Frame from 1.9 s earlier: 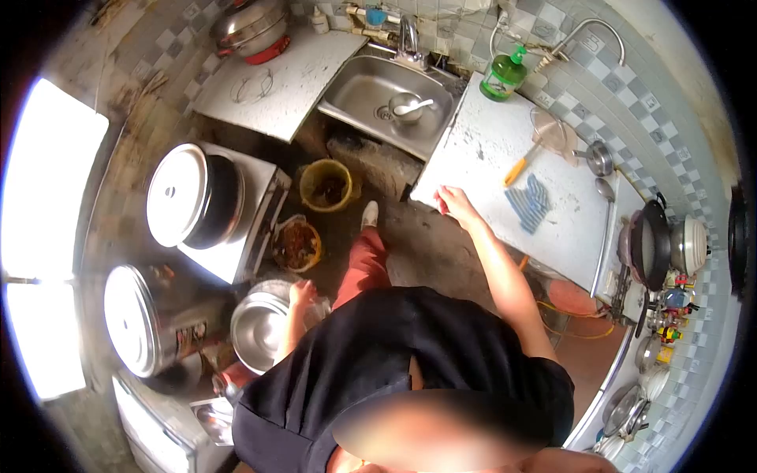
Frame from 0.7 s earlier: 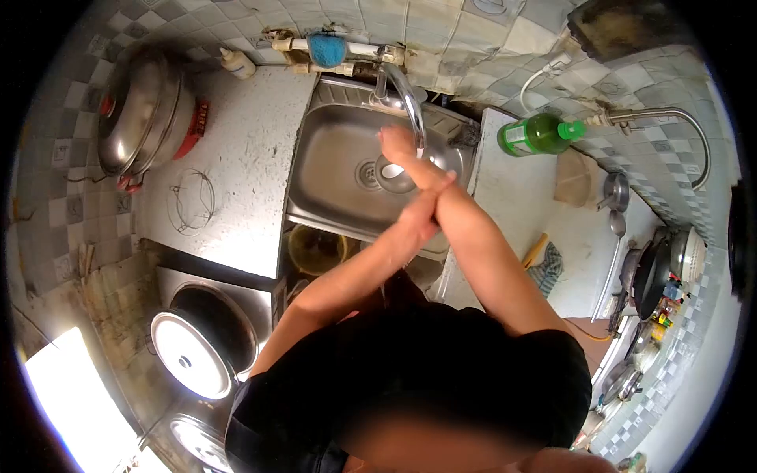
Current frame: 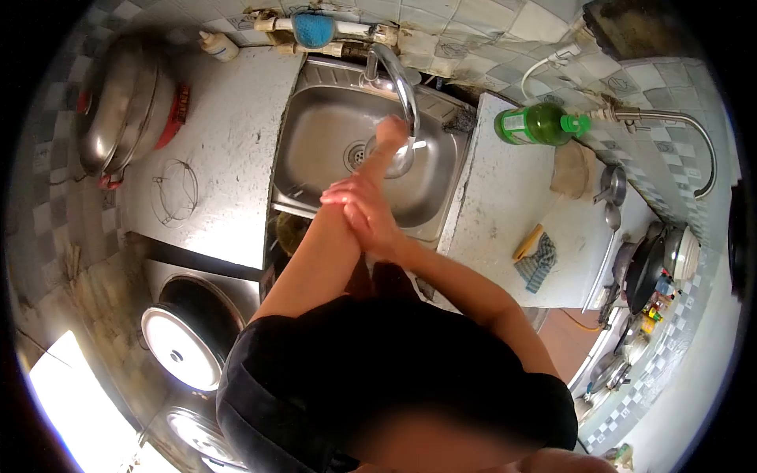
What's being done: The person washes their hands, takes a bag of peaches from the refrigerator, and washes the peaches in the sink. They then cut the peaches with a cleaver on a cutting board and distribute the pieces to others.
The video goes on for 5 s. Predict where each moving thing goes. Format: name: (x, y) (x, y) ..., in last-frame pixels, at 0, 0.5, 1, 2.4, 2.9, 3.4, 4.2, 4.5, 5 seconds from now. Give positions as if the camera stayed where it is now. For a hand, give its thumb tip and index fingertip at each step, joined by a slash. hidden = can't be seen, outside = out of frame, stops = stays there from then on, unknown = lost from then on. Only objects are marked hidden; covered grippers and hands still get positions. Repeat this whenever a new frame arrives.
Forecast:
chrome faucet handle: (389, 86) (389, 86) (389, 86) (389, 86) (406, 84) (390, 78) hidden hidden hidden
left hand: (402, 119)/(402, 125) (400, 138)/(403, 132) (399, 135)/(402, 129) (405, 132)/(409, 123) (412, 102)/(418, 80) (320, 167)/(317, 159) (531, 392)/(526, 386) (532, 389)/(530, 380) (545, 464)/(551, 461)
right hand: (345, 207)/(337, 190) (338, 164)/(340, 165) (377, 124)/(382, 125) (409, 114)/(396, 118) (417, 126)/(407, 123) (469, 254)/(471, 244) (423, 432)/(424, 429) (402, 436)/(398, 431) (395, 424)/(392, 421)

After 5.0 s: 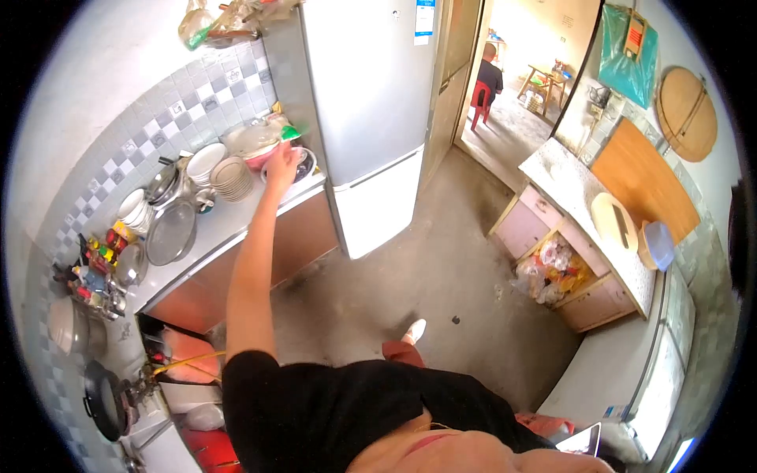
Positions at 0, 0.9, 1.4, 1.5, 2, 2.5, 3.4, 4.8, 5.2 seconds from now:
refrigerator upper door: (373, 89) (380, 76) (486, 106) (500, 102) (504, 116) (484, 116) stops
translucent white plastic bag: hidden hidden hidden hidden hidden hidden (374, 122) (383, 113) (387, 113)
left hand: (299, 149)/(289, 142) (333, 87)/(319, 94) (364, 220)/(358, 216) (366, 210)/(360, 207) (397, 121)/(397, 117) (386, 116)/(387, 115) (367, 122)/(360, 111) (367, 125)/(360, 115) (386, 115)/(385, 110)
right hand: (476, 389)/(474, 398) (486, 277)/(485, 278) (467, 202)/(478, 176) (469, 195)/(484, 175) (514, 179)/(524, 178) (483, 224)/(485, 229) (375, 122)/(377, 116) (394, 126)/(391, 124) (385, 141)/(379, 136)

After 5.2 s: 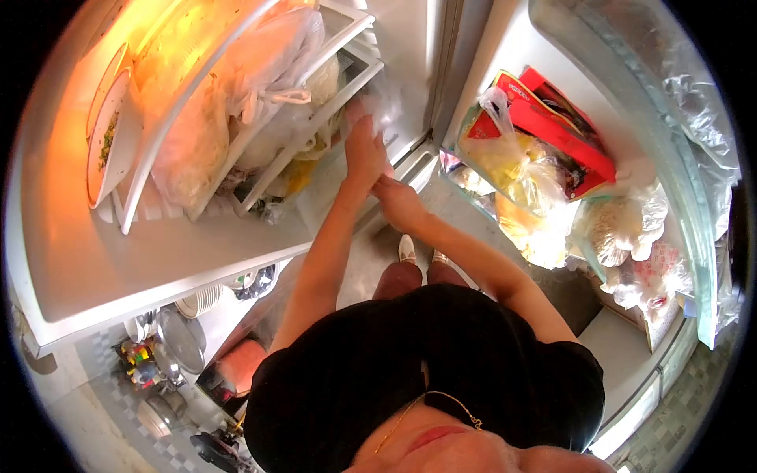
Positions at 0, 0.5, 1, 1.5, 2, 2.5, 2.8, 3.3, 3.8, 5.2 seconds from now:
refrigerator upper door: (591, 166) (591, 166) (591, 166) (591, 166) (591, 166) (591, 176) (615, 206) (559, 157) (338, 180) (338, 180)
translucent white plastic bag: (376, 118) (375, 149) (414, 244) (456, 268) (490, 297) (566, 303) (591, 281) (566, 326) (541, 382) outside
bag of green vegetables: hidden hidden (356, 104) (354, 89) (353, 84) (353, 107) (353, 107) (353, 107) hidden hidden
left hand: (376, 130)/(371, 115) (398, 209)/(410, 196) (378, 131)/(381, 119) (350, 112)/(357, 99) (360, 117)/(359, 100) (394, 243)/(393, 231) (443, 280)/(444, 272) (537, 350)/(539, 341) (530, 398)/(547, 394) outside
right hand: (384, 192)/(370, 183) (371, 178)/(367, 171) (413, 249)/(412, 245) (463, 277)/(462, 275) (492, 304)/(491, 299) (580, 290)/(590, 275) (608, 265)/(621, 244) (581, 310)/(581, 295) (540, 373)/(541, 367) outside

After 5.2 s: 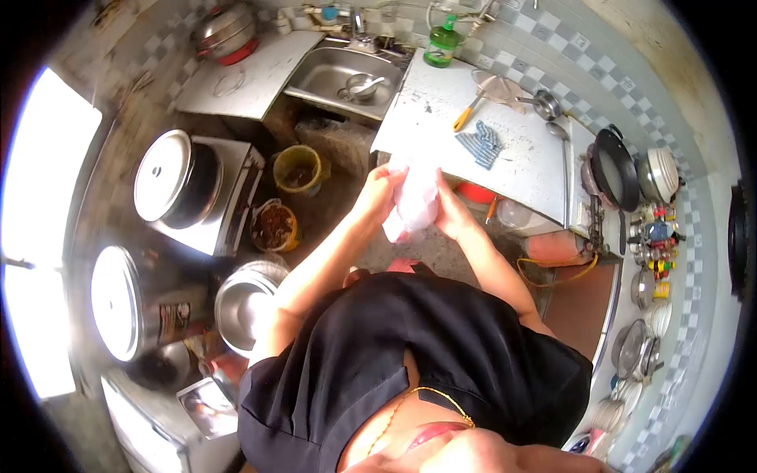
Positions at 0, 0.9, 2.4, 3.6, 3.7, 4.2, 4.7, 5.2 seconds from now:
translucent white plastic bag: (413, 201) (449, 72) (452, 82) (451, 100) (457, 107) (460, 108) (456, 109) (458, 102)
smaller red peach: hidden hidden hidden (391, 27) (383, 35) (390, 87) (410, 85) (411, 87)
left hand: (407, 166)/(413, 164) (423, 45)/(421, 46) (432, 70)/(436, 54) (399, 26)/(399, 31) (385, 29)/(391, 37) (385, 74)/(394, 88) (407, 70)/(418, 86) (407, 75)/(418, 86)
right hand: (438, 169)/(413, 169) (494, 78)/(495, 78) (438, 82)/(440, 82) (455, 99)/(450, 101) (458, 103)/(454, 101) (447, 108)/(447, 110) (444, 112)/(443, 109) (439, 98)/(446, 95)

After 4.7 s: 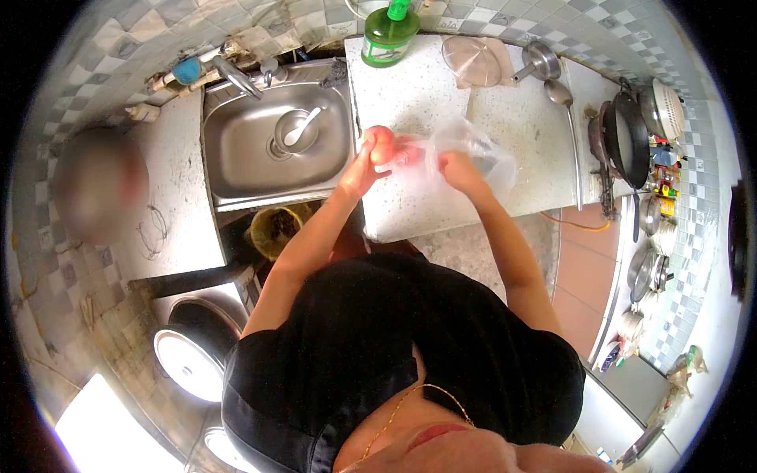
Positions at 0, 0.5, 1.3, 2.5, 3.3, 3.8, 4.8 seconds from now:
translucent white plastic bag: (455, 160) (456, 148) (461, 148) (456, 152) (413, 150) (425, 150) (458, 138)
smaller red peach: (378, 144) (381, 147) (382, 151) (373, 148) (349, 88) (371, 86) (277, 184)
larger pink-red peach: (407, 151) (407, 151) (407, 151) (409, 140) (476, 182) (521, 210) (272, 142)
left hand: (368, 131)/(385, 129) (370, 136)/(386, 131) (370, 140)/(386, 137) (361, 137)/(381, 131) (338, 79)/(349, 76) (365, 75)/(365, 78) (253, 144)/(287, 136)
right hand: (436, 159)/(432, 150) (425, 142)/(431, 132) (451, 148)/(451, 147) (413, 137)/(409, 139) (484, 179)/(467, 163) (546, 202)/(507, 189) (275, 151)/(261, 119)

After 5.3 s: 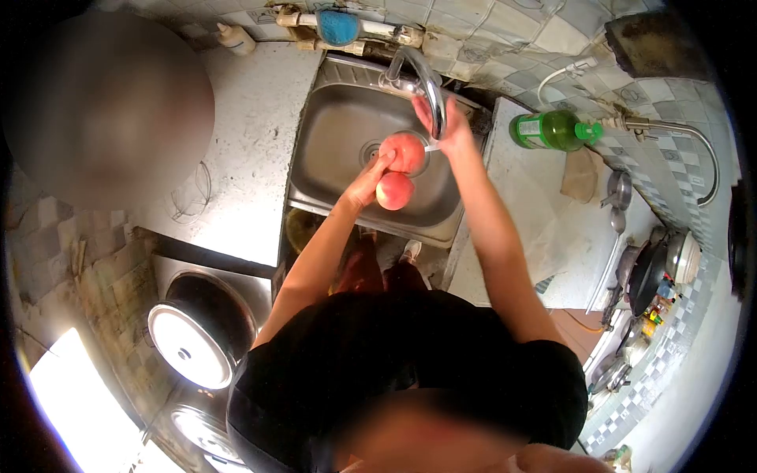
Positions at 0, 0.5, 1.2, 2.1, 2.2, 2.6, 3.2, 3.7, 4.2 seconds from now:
smaller red peach: (394, 190) (413, 185) (412, 182) (426, 152) (422, 149) (419, 145) (416, 136) (420, 147) (417, 155)
larger pink-red peach: (402, 153) (419, 150) (415, 138) (400, 125) (392, 122) (390, 118) (387, 105) (394, 109) (399, 110)
left hand: (390, 149)/(400, 147) (431, 166)/(416, 135) (422, 144)/(417, 128) (387, 121)/(389, 119) (379, 119)/(379, 117) (372, 114)/(379, 112) (371, 106)/(393, 100) (371, 109)/(398, 106) (378, 110)/(400, 109)
right hand: (446, 93)/(421, 97) (420, 130)/(421, 135) (426, 129)/(425, 117) (432, 133)/(426, 135) (435, 126)/(425, 127) (410, 135)/(427, 121) (417, 136)/(422, 122) (415, 133)/(423, 130) (404, 151)/(408, 129)

